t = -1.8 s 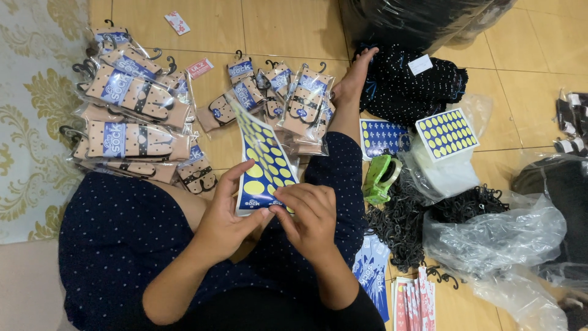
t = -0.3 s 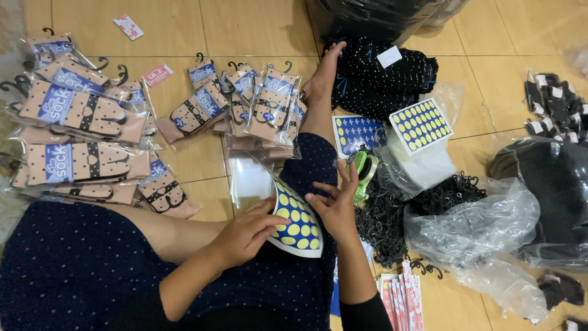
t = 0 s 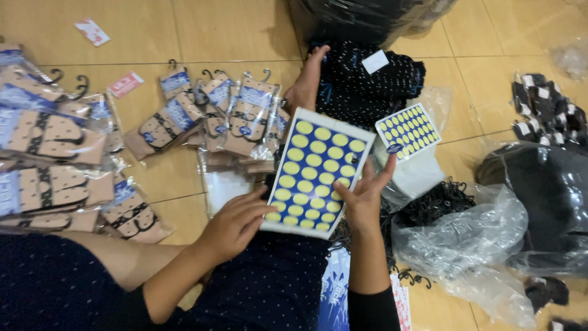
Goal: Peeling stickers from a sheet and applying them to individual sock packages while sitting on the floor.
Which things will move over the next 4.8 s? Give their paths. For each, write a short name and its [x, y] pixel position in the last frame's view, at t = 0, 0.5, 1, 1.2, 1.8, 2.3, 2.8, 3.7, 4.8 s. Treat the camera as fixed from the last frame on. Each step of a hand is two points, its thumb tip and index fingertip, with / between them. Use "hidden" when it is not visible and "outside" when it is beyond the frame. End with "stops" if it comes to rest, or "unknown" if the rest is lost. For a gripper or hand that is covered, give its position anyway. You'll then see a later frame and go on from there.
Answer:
sticker sheet with mostly yellow ovals: [315, 175] [392, 136] stops
packaged beige socks: [51, 188] [51, 188] [51, 188] [23, 200] [59, 187] [142, 168] [199, 158] [237, 117] [237, 117]
packaged beige socks: hidden hidden hidden hidden hidden hidden [155, 144] [189, 155] [165, 106]
left hand: [262, 219]/[276, 209] [243, 196]/[248, 179] [60, 212]/outside [75, 201]/[32, 222] [57, 193]/[25, 188] [138, 184]/[51, 157] [181, 177]/[142, 147] [159, 173]/[133, 139] [182, 140]/[171, 120]
right hand: [334, 183]/[398, 159] [401, 131]/[439, 116] [138, 159]/[127, 120] [56, 149]/[15, 111] [91, 186]/[79, 130] [200, 200]/[202, 154] [203, 176]/[244, 125] [205, 198]/[198, 178] [331, 157]/[341, 151]

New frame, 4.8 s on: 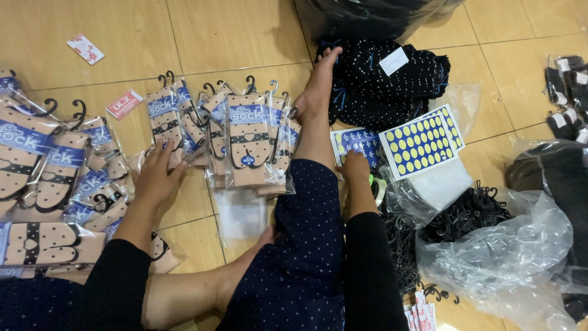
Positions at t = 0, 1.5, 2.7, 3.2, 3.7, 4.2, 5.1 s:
blue logo sticker sheet: [356, 147] outside outside outside outside outside [193, 266]
packaged beige socks: [166, 124] [139, 133] stops
left hand: [185, 162]/[173, 140] [204, 283]/[224, 287] [214, 286]/[221, 264] [218, 291]/[228, 270] [215, 305]/[231, 280] [212, 267]/[228, 255] [146, 213]/[135, 218]
right hand: [341, 168]/[351, 161] [211, 317]/[214, 320] [245, 312]/[281, 329] [239, 316]/outside [262, 314]/outside [250, 323]/outside [257, 298]/[270, 270]

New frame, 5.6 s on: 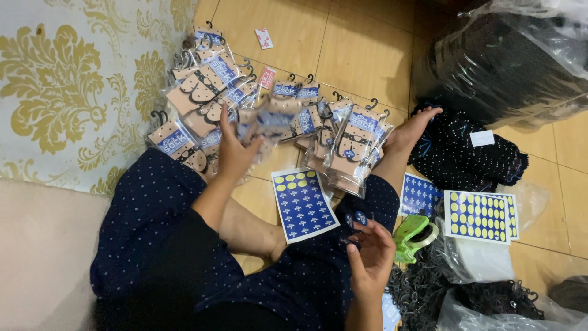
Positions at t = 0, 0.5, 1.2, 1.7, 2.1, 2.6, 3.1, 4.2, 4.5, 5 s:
packaged beige socks: [202, 85] [213, 93] [258, 111] [301, 139] [297, 132] [257, 121] [288, 98] hidden hidden hidden
packaged beige socks: [266, 127] [254, 119] [237, 108] [272, 134] [268, 135] [222, 134] [246, 130] [295, 103] [295, 103] hidden
packaged beige socks: hidden hidden [224, 73] [224, 73] [224, 73] [224, 73] [224, 73] [235, 111] [259, 123] [281, 121]
left hand: [260, 141]/[224, 104] [209, 101]/[176, 87] [247, 127]/[235, 114] [298, 153]/[278, 140] [299, 151]/[276, 142] [224, 126]/[208, 135] [237, 126]/[231, 128] [226, 112]/[226, 123] [246, 122]/[243, 138] [271, 125]/[267, 134]
right hand: [349, 247]/[376, 228] [345, 224]/[365, 205] [337, 208]/[363, 182] [312, 166]/[339, 156] [304, 166]/[335, 161] [277, 130]/[312, 112] [265, 146]/[275, 122] [272, 138]/[283, 114] [270, 148]/[277, 127] [283, 145]/[313, 112]

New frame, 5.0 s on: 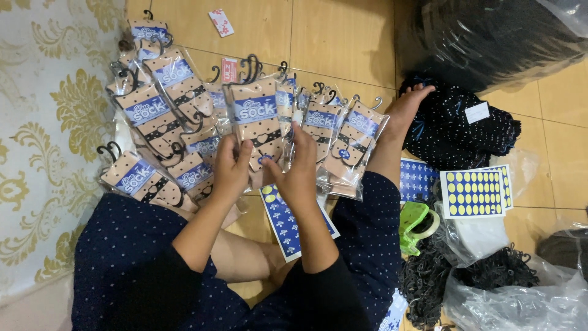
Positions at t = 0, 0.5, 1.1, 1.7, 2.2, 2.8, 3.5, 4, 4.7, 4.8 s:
blue logo sticker sheet: [288, 221] [288, 221] [288, 221] [288, 221] [288, 221] [288, 192] [289, 278] [286, 278] [280, 290] [276, 286]
packaged beige socks: [259, 131] [291, 116] [331, 106] stops
packaged beige socks: hidden [236, 116] [262, 130] [291, 121] [309, 98] stops
left hand: [249, 140]/[246, 147] [236, 132]/[226, 106] [249, 145]/[249, 125] [277, 121]/[258, 97] [299, 100]/[288, 86] [279, 189]/[249, 187] [244, 260]/[269, 243] [252, 270]/[274, 255] [252, 246]/[268, 245] [253, 250]/[269, 247]
right hand: [266, 160]/[297, 119] [295, 130]/[305, 114] [274, 161]/[283, 147] [320, 172]/[360, 140] [337, 128]/[357, 110] [309, 194]/[312, 179] [344, 280]/[346, 255] [341, 295]/[347, 305] [337, 297]/[365, 295] [336, 295]/[371, 287]

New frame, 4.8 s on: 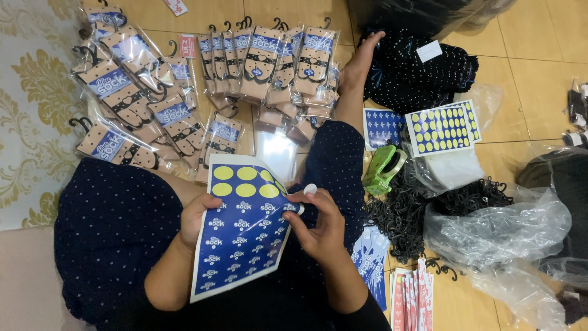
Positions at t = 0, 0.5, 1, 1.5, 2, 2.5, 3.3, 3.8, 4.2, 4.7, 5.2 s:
blue logo sticker sheet: [243, 225] [257, 212] [267, 208] [272, 208] [269, 205] stops
packaged beige socks: [118, 96] [118, 96] [118, 96] [118, 96] [118, 96] [118, 96] [171, 72] [214, 85] [219, 68] [247, 55] [247, 55]
packaged beige socks: hidden hidden hidden hidden hidden hidden [122, 69] [165, 80] [183, 76] [203, 79] [210, 88]
left hand: [217, 196]/[233, 193] [236, 197]/[245, 200] [248, 190]/[255, 193] [251, 192]/[253, 188] [219, 162]/[189, 139] [207, 142]/[158, 145] [169, 88]/[149, 85] [207, 104]/[187, 98] [220, 95]/[199, 86] [200, 80]/[204, 95] [207, 97]/[214, 113]
right hand: [284, 212]/[306, 192] [282, 198]/[309, 174] [283, 210]/[332, 206] [267, 231]/[284, 186] [265, 201]/[284, 169] [280, 194]/[293, 163] [255, 144]/[263, 112] [232, 102]/[262, 77] [236, 97]/[259, 56] [258, 88]/[269, 55] [230, 122]/[240, 98]

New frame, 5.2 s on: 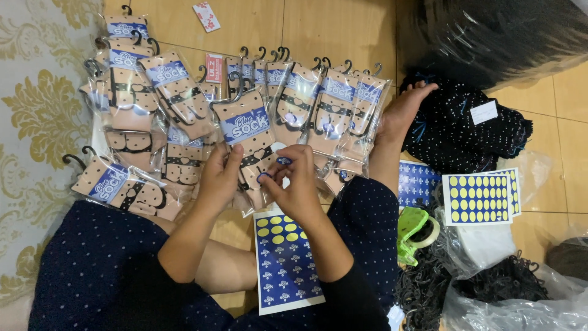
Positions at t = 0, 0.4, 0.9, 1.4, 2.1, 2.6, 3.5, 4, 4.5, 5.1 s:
blue logo sticker sheet: [287, 262] [287, 262] [287, 262] [287, 262] [287, 262] [287, 262] [282, 249] [318, 296] [336, 330] outside
packaged beige socks: [250, 145] [304, 125] [326, 111] [326, 111] hidden hidden hidden hidden hidden hidden
packaged beige socks: hidden [249, 142] [258, 143] [273, 149] [336, 106] [336, 106] hidden hidden hidden hidden
packaged beige socks: [179, 94] [179, 94] [179, 94] [179, 94] [177, 96] [285, 122] [342, 107] stops
left hand: [242, 146]/[245, 159] [247, 154]/[244, 123] [245, 156]/[232, 122] [258, 166]/[254, 135] [183, 121]/[135, 88] [264, 142]/[254, 121] [270, 228]/[253, 215] [292, 289]/[291, 234] [294, 315]/[303, 306] [287, 318]/[289, 298]
right hand: [263, 176]/[279, 152] [321, 141]/[367, 122] [268, 181]/[286, 142] [269, 187]/[285, 153] [341, 122]/[369, 106] [288, 165]/[288, 145] [301, 237]/[305, 219] [344, 288]/[351, 254] outside [287, 330]/[292, 311]

